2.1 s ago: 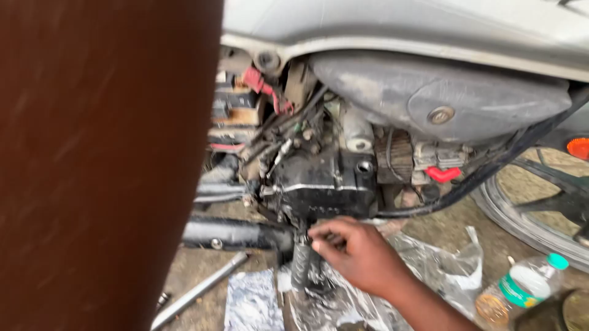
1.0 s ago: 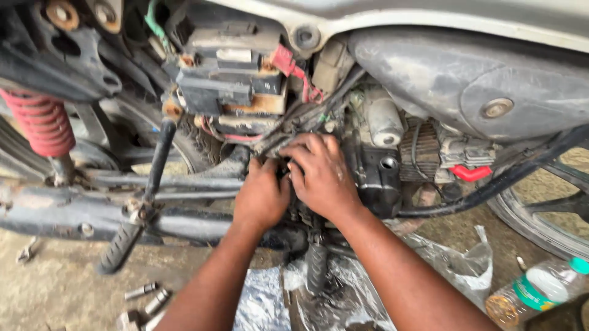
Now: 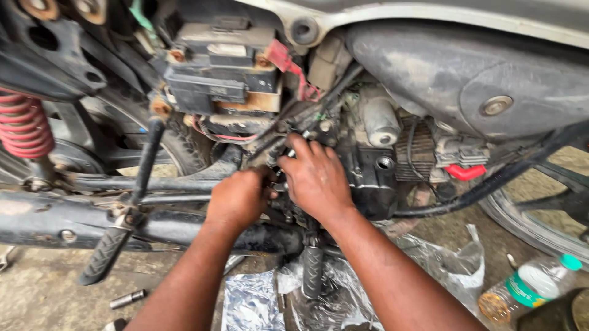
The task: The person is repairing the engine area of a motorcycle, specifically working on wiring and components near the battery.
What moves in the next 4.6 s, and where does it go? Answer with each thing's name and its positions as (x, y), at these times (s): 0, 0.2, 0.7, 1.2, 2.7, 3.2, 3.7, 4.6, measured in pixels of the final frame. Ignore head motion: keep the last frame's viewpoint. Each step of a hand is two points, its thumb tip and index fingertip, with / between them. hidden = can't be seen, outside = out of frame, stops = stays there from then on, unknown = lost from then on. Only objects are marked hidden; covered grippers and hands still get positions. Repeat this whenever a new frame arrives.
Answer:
black clutch cable with silver threaded adjuster: (305, 136) (308, 135) (312, 139) (310, 139) (297, 146) stops
left hand: (274, 193)/(271, 180) (273, 190)/(269, 177) (276, 187)/(270, 180) (276, 190)/(274, 183) (277, 184)/(276, 190) (276, 180)/(270, 186) (277, 179)/(281, 169) (289, 170)/(287, 167)
right hand: (291, 174)/(286, 166) (292, 172)/(287, 167) (288, 177)/(290, 172) (291, 172)/(292, 172) (290, 182)/(286, 177) (288, 182)/(288, 178) (309, 162)/(309, 155) (304, 165)/(306, 148)

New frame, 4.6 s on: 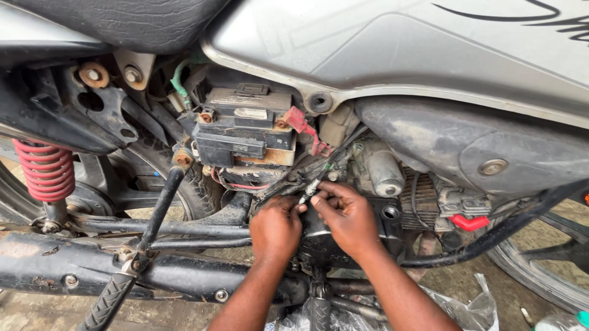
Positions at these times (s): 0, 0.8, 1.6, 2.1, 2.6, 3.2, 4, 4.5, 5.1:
right hand: (315, 202)/(316, 186) (311, 190)/(311, 191) (304, 196)/(317, 190) (309, 201)/(316, 189) (301, 190)/(309, 192) (302, 189)/(317, 195) (307, 183)/(306, 174) (312, 181)/(314, 173) (331, 188)/(342, 167)

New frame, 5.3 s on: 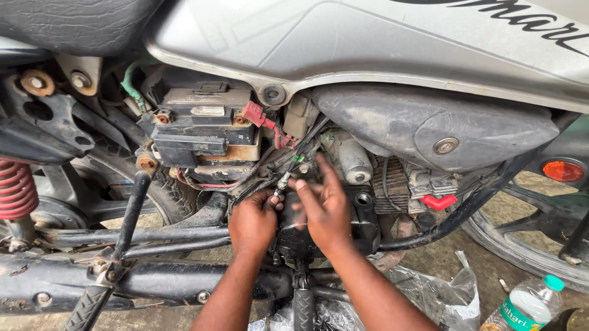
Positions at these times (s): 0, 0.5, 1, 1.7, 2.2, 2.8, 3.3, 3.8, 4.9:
left hand: (276, 197)/(277, 196) (275, 196)/(277, 195) (274, 203)/(270, 196) (273, 184)/(273, 181) (274, 201)/(270, 194) (276, 195)/(273, 192) (274, 195)/(271, 191) (276, 198)/(273, 192) (277, 199)/(276, 193)
right hand: (303, 184)/(320, 158) (300, 191)/(326, 157) (295, 190)/(303, 176) (287, 180)/(287, 180) (282, 181)/(287, 171) (296, 186)/(297, 180) (302, 194)/(303, 190) (285, 184)/(290, 174) (294, 184)/(302, 167)

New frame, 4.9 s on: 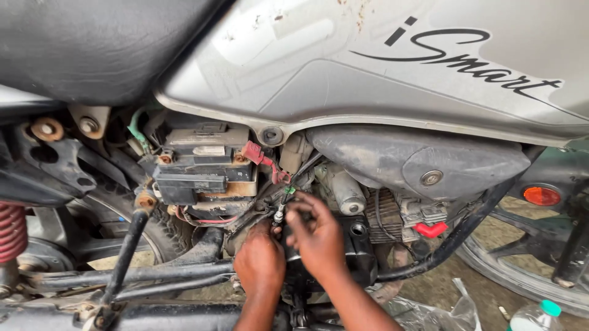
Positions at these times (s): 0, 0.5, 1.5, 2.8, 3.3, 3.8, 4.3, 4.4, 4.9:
left hand: (272, 231)/(271, 224) (274, 226)/(272, 227) (274, 226)/(271, 226) (279, 219)/(273, 223) (270, 216)/(272, 230) (278, 226)/(272, 222) (273, 224)/(270, 221) (271, 225)/(269, 222) (280, 224)/(267, 218)
right hand: (287, 215)/(295, 198) (300, 218)/(310, 192) (297, 214)/(300, 212) (280, 207)/(282, 197) (278, 207)/(281, 198) (277, 204)/(277, 196) (280, 198)/(282, 196) (278, 198)/(279, 194) (276, 201)/(278, 195)

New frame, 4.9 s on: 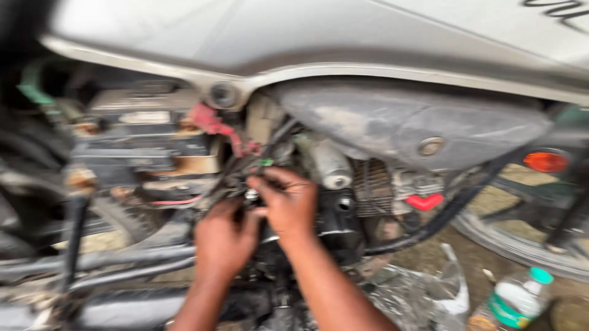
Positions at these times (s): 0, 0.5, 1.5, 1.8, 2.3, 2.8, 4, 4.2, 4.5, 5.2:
black clutch cable with silver threaded adjuster: (251, 194) (255, 194) (253, 187) (252, 187) (257, 185) (255, 183) (250, 188) stops
left hand: (257, 208)/(243, 200) (256, 202)/(249, 207) (238, 210)/(242, 195) (242, 215)/(237, 188) (249, 206)/(246, 189) (243, 209)/(242, 189) (238, 208)/(239, 191) (242, 206)/(240, 190) stops
right hand: (252, 181)/(254, 174) (255, 183)/(258, 172) (276, 186)/(283, 157) (279, 193)/(296, 153) (260, 195)/(267, 180) (251, 195)/(259, 187) (246, 197)/(258, 194) (247, 198)/(257, 189) (247, 196)/(258, 193) (243, 196)/(256, 194)

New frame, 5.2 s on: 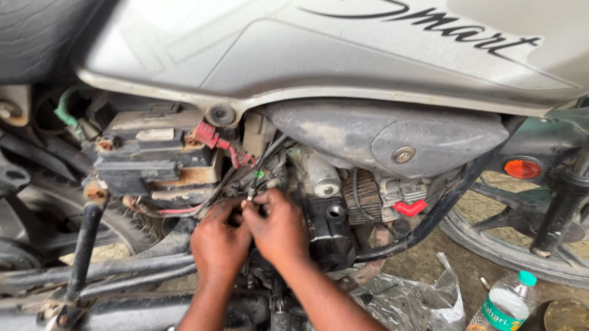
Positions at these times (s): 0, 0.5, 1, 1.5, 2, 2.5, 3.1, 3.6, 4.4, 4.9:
right hand: (245, 203)/(257, 202) (244, 203)/(255, 203) (244, 204)/(255, 199) (242, 203)/(255, 199) (243, 206)/(256, 203) (256, 203)/(259, 190) (244, 205)/(255, 198) (239, 204)/(259, 203) (240, 206)/(258, 197) (249, 196)/(250, 187)

